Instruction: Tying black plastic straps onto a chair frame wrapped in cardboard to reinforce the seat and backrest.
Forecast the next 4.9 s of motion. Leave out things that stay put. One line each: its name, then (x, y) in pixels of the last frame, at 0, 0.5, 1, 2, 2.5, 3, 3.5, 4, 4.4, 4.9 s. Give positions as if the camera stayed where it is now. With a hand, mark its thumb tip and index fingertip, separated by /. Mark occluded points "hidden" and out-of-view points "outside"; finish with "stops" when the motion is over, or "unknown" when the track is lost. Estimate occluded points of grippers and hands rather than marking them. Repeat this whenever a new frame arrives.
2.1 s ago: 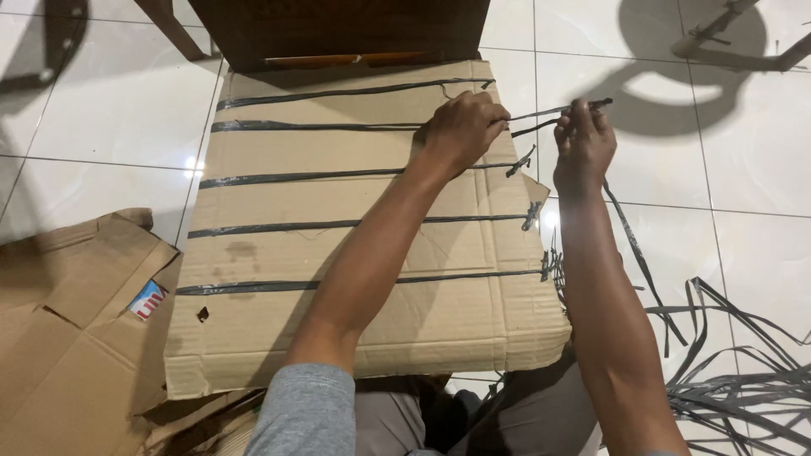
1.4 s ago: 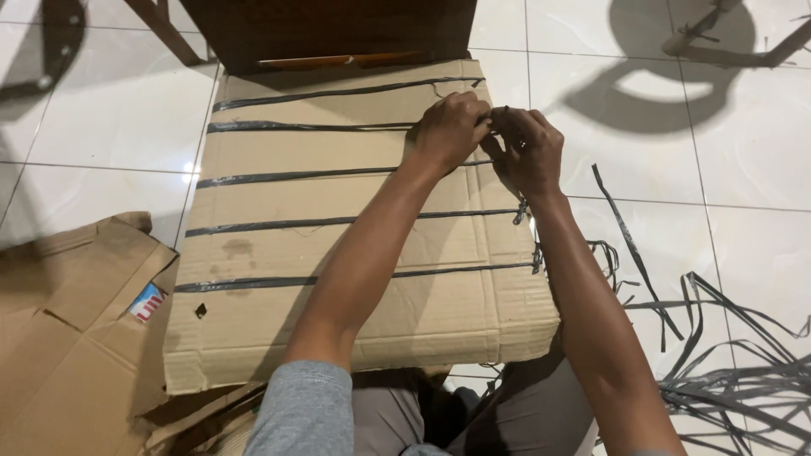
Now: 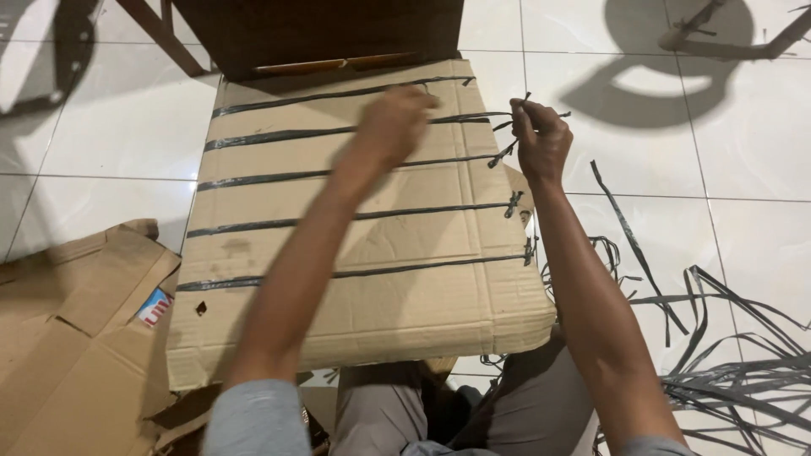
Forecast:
black plastic strap: (342, 130) (365, 139) (360, 139) stops
left hand: (420, 113)/(434, 107) (487, 126)/(490, 126) (485, 111)/(482, 118) (487, 113)/(489, 110) (496, 116)/(491, 120) (481, 109)/(477, 108) (483, 105)/(479, 103) (488, 130)/(486, 128) stops
right hand: (514, 107)/(514, 105) (509, 104)/(512, 95) (495, 124)/(492, 130) (499, 119)/(494, 131) (508, 112)/(498, 126) (495, 124)/(496, 130) (493, 131)/(493, 134) (497, 131)/(497, 140) (499, 133)/(491, 151) (499, 130)/(503, 127)

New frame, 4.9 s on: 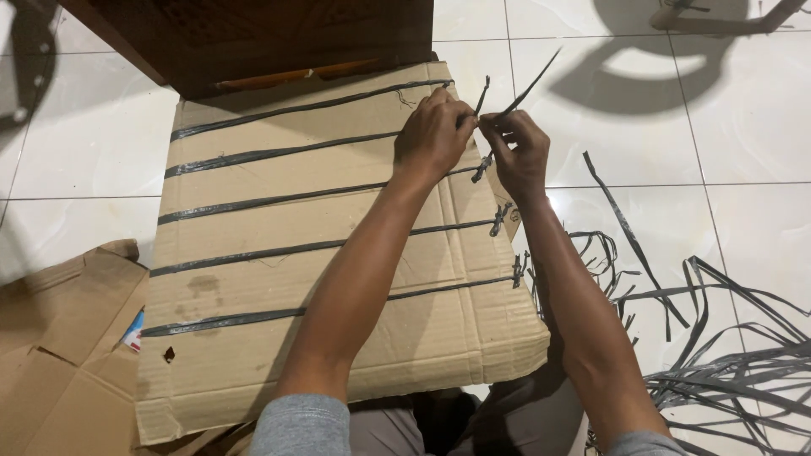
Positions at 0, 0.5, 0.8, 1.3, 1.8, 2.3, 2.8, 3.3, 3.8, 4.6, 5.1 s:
black plastic strap: (335, 143) (337, 142) (338, 144) (339, 143) (338, 141) (337, 141) (333, 140) (334, 140) (338, 136) (425, 100) (425, 100)
left hand: (466, 122)/(468, 122) (467, 127)/(471, 124) (468, 128)/(471, 120) (467, 126)/(471, 123) (466, 124)/(473, 120) (470, 123)/(474, 119) (459, 116)/(459, 116) (458, 111)/(458, 106) (486, 100)/(478, 121) (559, 123)/(547, 128) (487, 364)/(490, 350)
right hand: (481, 124)/(485, 120) (485, 116)/(487, 119) (480, 116)/(480, 117) (484, 115)/(483, 117) (485, 121)/(480, 129) (485, 116)/(480, 126) (482, 134)/(478, 134) (481, 147)/(477, 146) (524, 154)/(519, 148) (566, 333)/(568, 301) (514, 336)/(516, 314)

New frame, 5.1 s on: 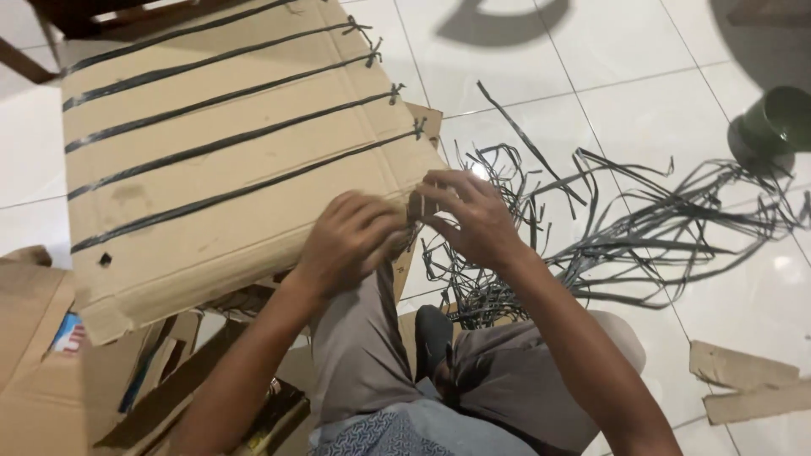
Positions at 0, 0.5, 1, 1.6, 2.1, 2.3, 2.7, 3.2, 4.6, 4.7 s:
left hand: (401, 233)/(401, 220) (337, 230)/(334, 210) (490, 250)/(495, 245) (462, 277)/(463, 271) (456, 281)/(459, 275) (470, 271)/(471, 263) (489, 271)/(488, 255) (490, 268)/(488, 272) (488, 254)/(478, 268) (490, 258)/(479, 271)
right hand: (425, 215)/(418, 188) (400, 211)/(393, 186) (472, 274)/(479, 260) (476, 293)/(482, 285) (481, 275)/(483, 274) (491, 265)/(491, 262) (491, 250)/(497, 243) (553, 255)/(552, 260) (508, 252)/(497, 261) (512, 254)/(502, 262)

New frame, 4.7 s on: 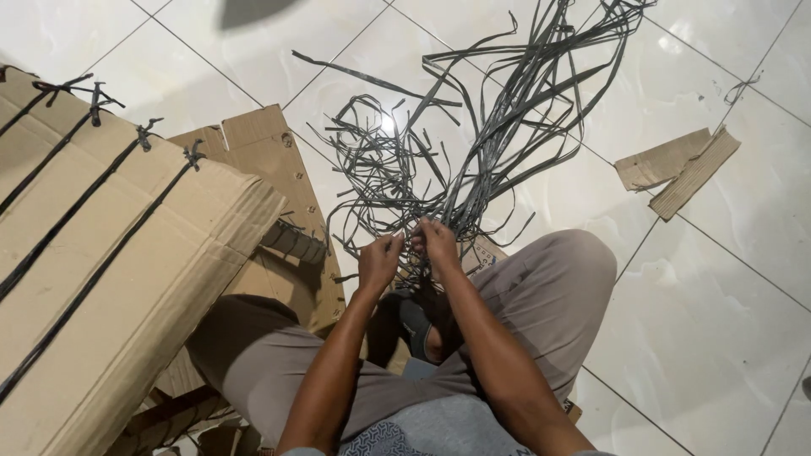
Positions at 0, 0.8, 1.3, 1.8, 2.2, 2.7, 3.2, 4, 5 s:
black plastic strap: hidden hidden hidden hidden (424, 232) (399, 244) (360, 250) (230, 352) outside
left hand: (402, 236)/(401, 252) (426, 280)/(433, 274) (422, 284)/(427, 275) (427, 251)/(428, 232) (423, 245)/(425, 229) (377, 225)/(383, 211) (343, 244)/(348, 245) outside (29, 408)/(25, 399)
right hand: (423, 217)/(418, 230) (486, 232)/(489, 231) (469, 226)/(471, 218) (435, 225)/(441, 215) (430, 229)/(426, 224) (395, 245)/(399, 243) (363, 253)/(365, 249) (296, 301)/(288, 293) (330, 250)/(333, 239)

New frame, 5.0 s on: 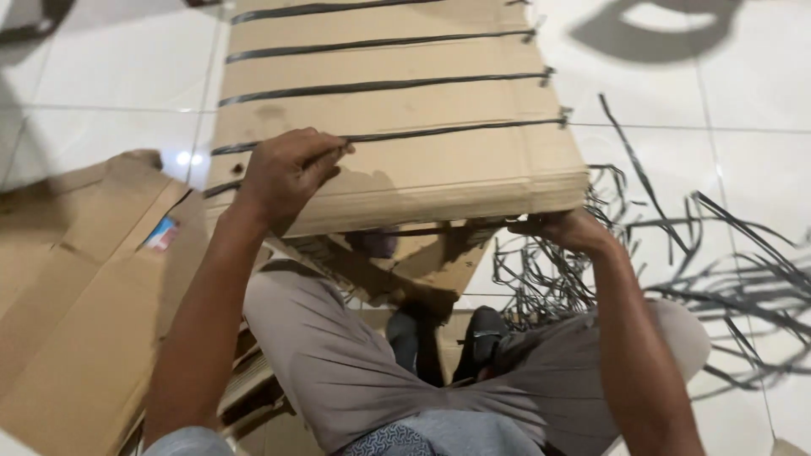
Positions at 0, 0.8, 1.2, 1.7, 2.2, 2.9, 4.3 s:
black plastic strap: (226, 187) (316, 171) (321, 183) (331, 191) (336, 193) (339, 191) (331, 198)
left hand: (343, 153)/(345, 147) (496, 145)/(499, 143) (558, 158)/(562, 156) (577, 153)/(583, 150) (584, 167)/(590, 166) (599, 155)/(601, 153) (603, 127)/(605, 125)
right hand: (511, 230)/(514, 225) (558, 174)/(554, 167) (560, 164)/(556, 161) (605, 151)/(602, 149) (628, 140)/(623, 137) (580, 170)/(578, 172) (554, 178)/(551, 174)

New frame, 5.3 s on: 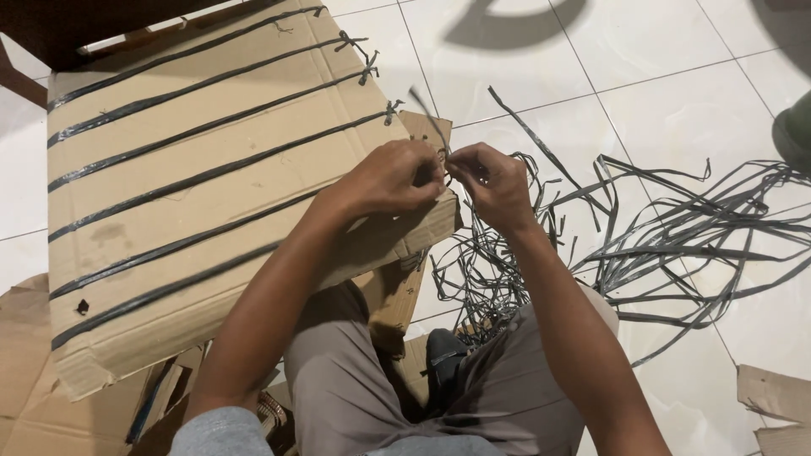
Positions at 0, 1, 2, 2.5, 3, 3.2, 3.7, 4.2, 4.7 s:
left hand: (433, 189)/(429, 182) (439, 171)/(437, 161) (455, 156)/(455, 155) (451, 149)/(451, 160) (449, 138)/(447, 158) (448, 136)/(445, 155) (468, 135)/(460, 154) (444, 166)/(456, 157) (449, 163)/(448, 162)
right hand: (450, 168)/(451, 158) (452, 172)/(450, 167) (463, 153)/(452, 155) (442, 146)/(449, 146) (450, 157)/(454, 170) (465, 160)/(465, 183) (452, 167)/(444, 162) (462, 161)/(454, 172) (468, 160)/(477, 153)

